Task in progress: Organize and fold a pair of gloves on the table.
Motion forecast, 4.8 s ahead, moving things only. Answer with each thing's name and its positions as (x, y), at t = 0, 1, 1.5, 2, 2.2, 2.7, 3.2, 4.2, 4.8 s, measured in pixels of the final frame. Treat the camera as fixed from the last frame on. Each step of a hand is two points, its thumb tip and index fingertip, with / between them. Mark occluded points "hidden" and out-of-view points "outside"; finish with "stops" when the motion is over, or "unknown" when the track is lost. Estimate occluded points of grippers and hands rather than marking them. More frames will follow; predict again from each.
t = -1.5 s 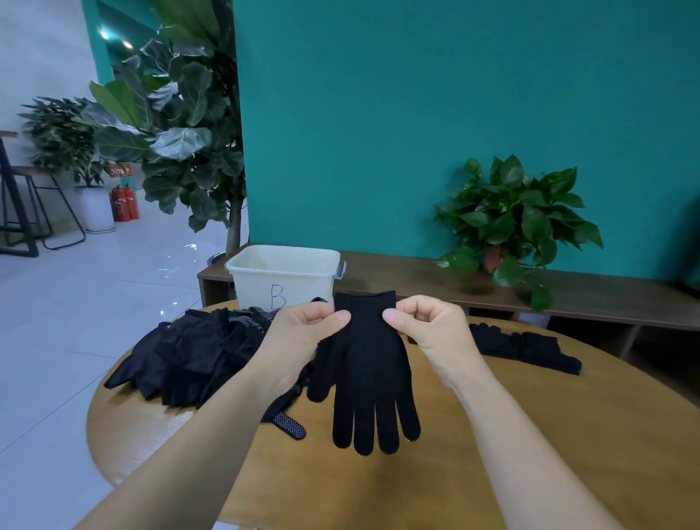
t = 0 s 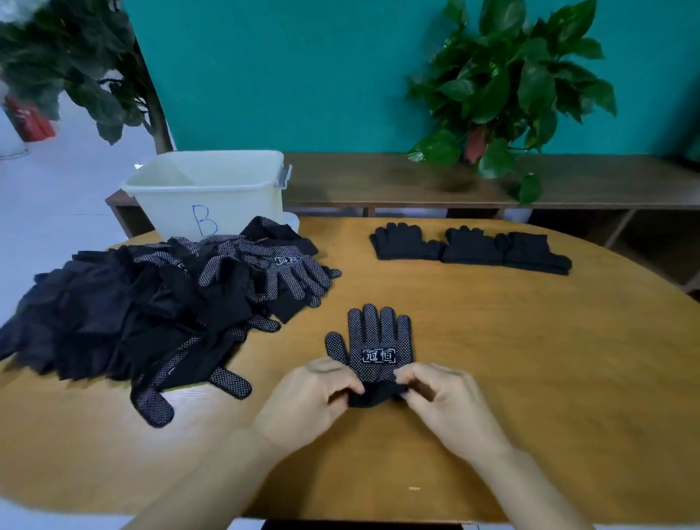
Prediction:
black dotted glove: (374, 355) (367, 372) (374, 365) stops
black dotted glove: (224, 304) (224, 304) (224, 304) (224, 304) (224, 304) (227, 306) (248, 392) (285, 354) (361, 297)
left hand: (346, 399)/(362, 386) (366, 383)/(359, 337) (282, 371)/(279, 337) (230, 337)/(220, 301) (233, 344)/(223, 307) (224, 343)/(229, 334) (241, 441)/(252, 422) (254, 300)/(270, 297) (333, 262)/(335, 258)
right hand: (400, 394)/(396, 378) (380, 378)/(387, 332) (329, 371)/(326, 350) (252, 349)/(237, 312) (252, 343)/(235, 312) (235, 342)/(234, 342) (274, 436)/(267, 425) (299, 288)/(309, 306) (367, 248)/(392, 259)

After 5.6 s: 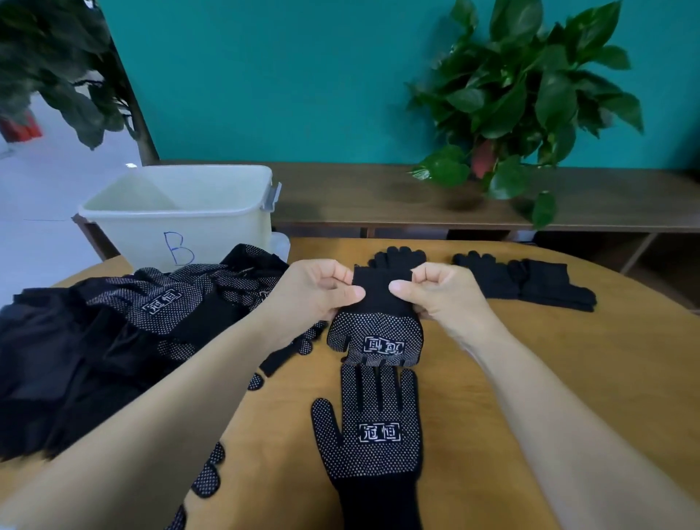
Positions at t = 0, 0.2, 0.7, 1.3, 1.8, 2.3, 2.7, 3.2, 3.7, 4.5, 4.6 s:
black dotted glove: (374, 439) (374, 439) (374, 439) (374, 439) (374, 439) hidden hidden hidden hidden (381, 458) (377, 433)
black dotted glove: (378, 322) (378, 349) (377, 440) (374, 441) (378, 446) (374, 436) (372, 443) (372, 438) (373, 433) (377, 416) (378, 408)
left hand: (361, 294)/(354, 293) (364, 321)/(358, 320) (350, 497)/(359, 488) (343, 495)/(350, 490) (330, 448)/(358, 435) (385, 441)/(372, 366) (362, 502)/(350, 415) outside/(365, 487) outside/(361, 501) (343, 463)/(358, 442) (351, 443)/(358, 448)
right hand: (391, 287)/(409, 295) (392, 320)/(413, 326) (401, 493)/(389, 464) outside/(391, 493) (436, 462)/(402, 428) (380, 403)/(385, 354) (383, 472)/(387, 399) (375, 529)/(376, 470) outside/(370, 467) (411, 462)/(407, 433) (407, 441)/(407, 424)

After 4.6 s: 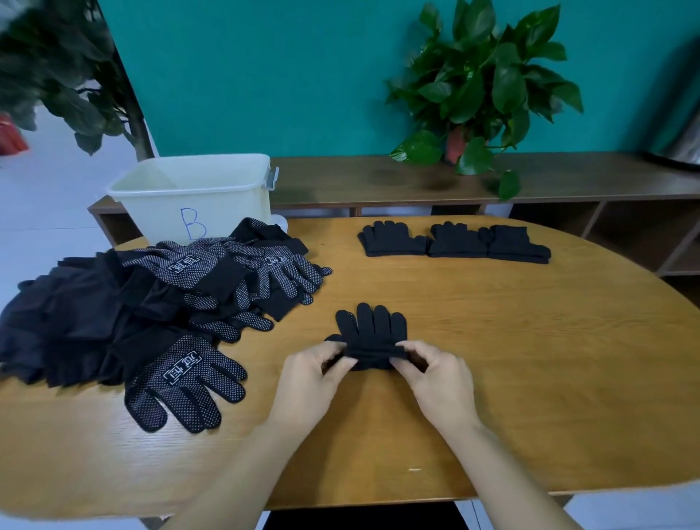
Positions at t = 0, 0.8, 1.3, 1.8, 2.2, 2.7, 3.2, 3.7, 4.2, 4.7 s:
black dotted glove: (370, 355) (371, 341) (373, 339) (395, 314) (407, 298) stops
black dotted glove: (370, 337) (371, 331) (373, 330) (395, 309) (407, 292) stops
black dotted glove: (192, 269) (192, 269) (192, 269) (192, 269) (192, 269) (192, 269) (192, 269) (192, 269) (197, 274) (219, 327)
left hand: (349, 357)/(355, 360) (352, 340)/(346, 317) (354, 375)/(340, 347) (398, 349)/(390, 308) (412, 323)/(402, 290) (345, 306)/(338, 283) (216, 305)/(207, 277) (223, 310)/(219, 282) (215, 304)/(226, 292) (227, 342)/(229, 350)
right hand: (393, 354)/(393, 344) (392, 337)/(390, 321) (396, 359)/(393, 317) (416, 331)/(401, 306) (422, 309)/(415, 298) (381, 310)/(378, 294) (281, 301)/(278, 289) (242, 302)/(232, 271) (238, 301)/(232, 288) (261, 345)/(257, 345)

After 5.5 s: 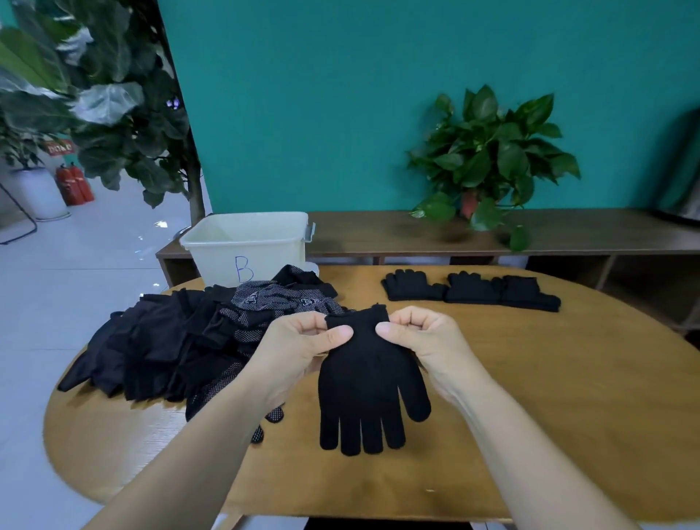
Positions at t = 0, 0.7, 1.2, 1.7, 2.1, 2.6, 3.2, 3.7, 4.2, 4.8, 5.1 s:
black dotted glove: (366, 377) (375, 379) (377, 419) (371, 419) (376, 414) stops
black dotted glove: (224, 388) (224, 388) (224, 388) (224, 388) (224, 388) (237, 399) (291, 420) (300, 422) (293, 359) (318, 348) (333, 341)
left hand: (350, 334)/(344, 338) (368, 398)/(367, 395) (331, 423)/(357, 409) (363, 428)/(356, 383) (316, 397)/(309, 373) (259, 444)/(248, 395) (252, 388)/(258, 384) (280, 378)/(267, 368) (279, 334)/(277, 332) (300, 308)/(294, 308) (330, 311)/(336, 297)
right hand: (375, 328)/(382, 330) (397, 400)/(403, 395) (427, 418)/(406, 413) (378, 416)/(381, 375) (348, 394)/(347, 365) (262, 435)/(266, 407) (310, 388)/(315, 380) (294, 374)/(305, 368) (307, 326)/(313, 327) (323, 305)/(334, 314) (331, 306)/(319, 307)

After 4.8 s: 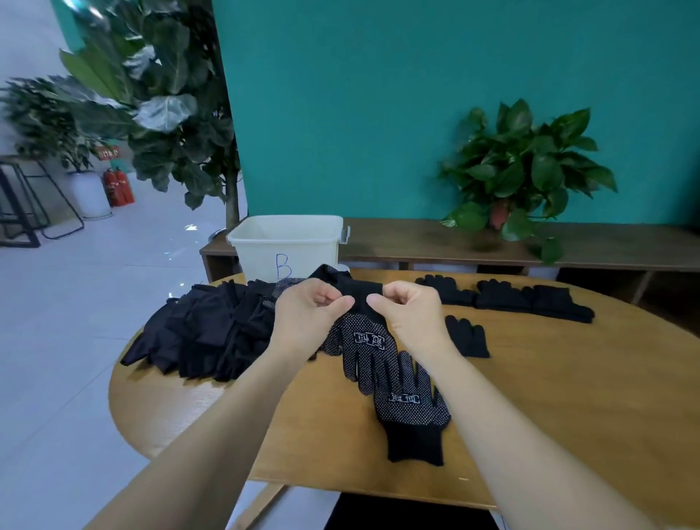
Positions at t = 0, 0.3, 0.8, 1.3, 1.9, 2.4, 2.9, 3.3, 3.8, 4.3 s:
black dotted glove: (364, 333) (380, 327) (428, 359) (488, 365) (506, 346) (502, 397) (503, 414) stops
left hand: (348, 297)/(342, 296) (377, 300)/(383, 288) (419, 311)/(416, 309) (483, 322)/(452, 325) (500, 349)/(496, 342) (502, 435)/(500, 427) (498, 408)/(488, 372) (502, 418)/(480, 374) (459, 375)/(447, 344) (343, 357)/(337, 330)
right hand: (368, 296)/(380, 303) (378, 296)/(368, 295) (443, 313)/(468, 321) (491, 323)/(523, 323) (521, 353)/(536, 349) (525, 443)/(538, 435) (515, 396)/(506, 367) (507, 401)/(498, 371) (472, 369)/(475, 355) (378, 343)/(380, 324)

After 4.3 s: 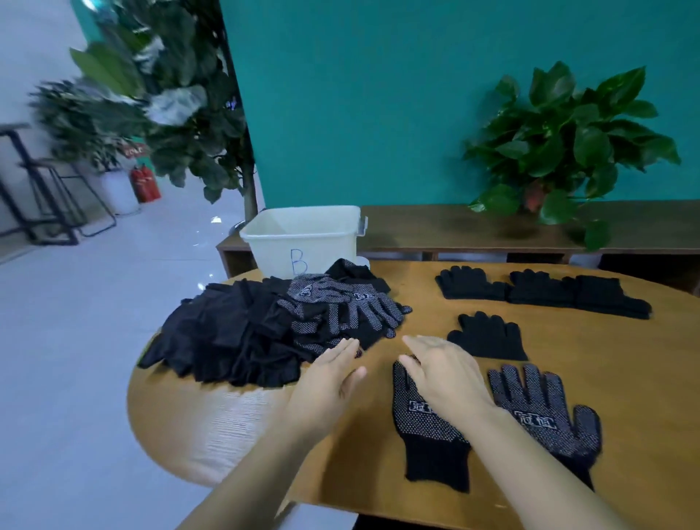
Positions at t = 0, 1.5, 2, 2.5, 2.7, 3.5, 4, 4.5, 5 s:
black dotted glove: (317, 290) (293, 281) (315, 324) (329, 400) (327, 400) (376, 327) (404, 315) (463, 348) (529, 351)
left hand: (361, 364)/(355, 333) (269, 292)/(274, 272) (292, 355)/(294, 351) (312, 442)/(323, 425) (309, 439)/(319, 419) (354, 288)/(357, 297) (419, 280)/(422, 280) (463, 298)/(469, 293) (517, 309)/(509, 308)
right hand: (400, 349)/(401, 326) (275, 285)/(277, 294) (309, 349)/(300, 340) (327, 434)/(318, 411) (338, 429)/(333, 412) (403, 291)/(397, 299) (421, 291)/(402, 280) (503, 297)/(503, 293) (558, 302)/(579, 305)

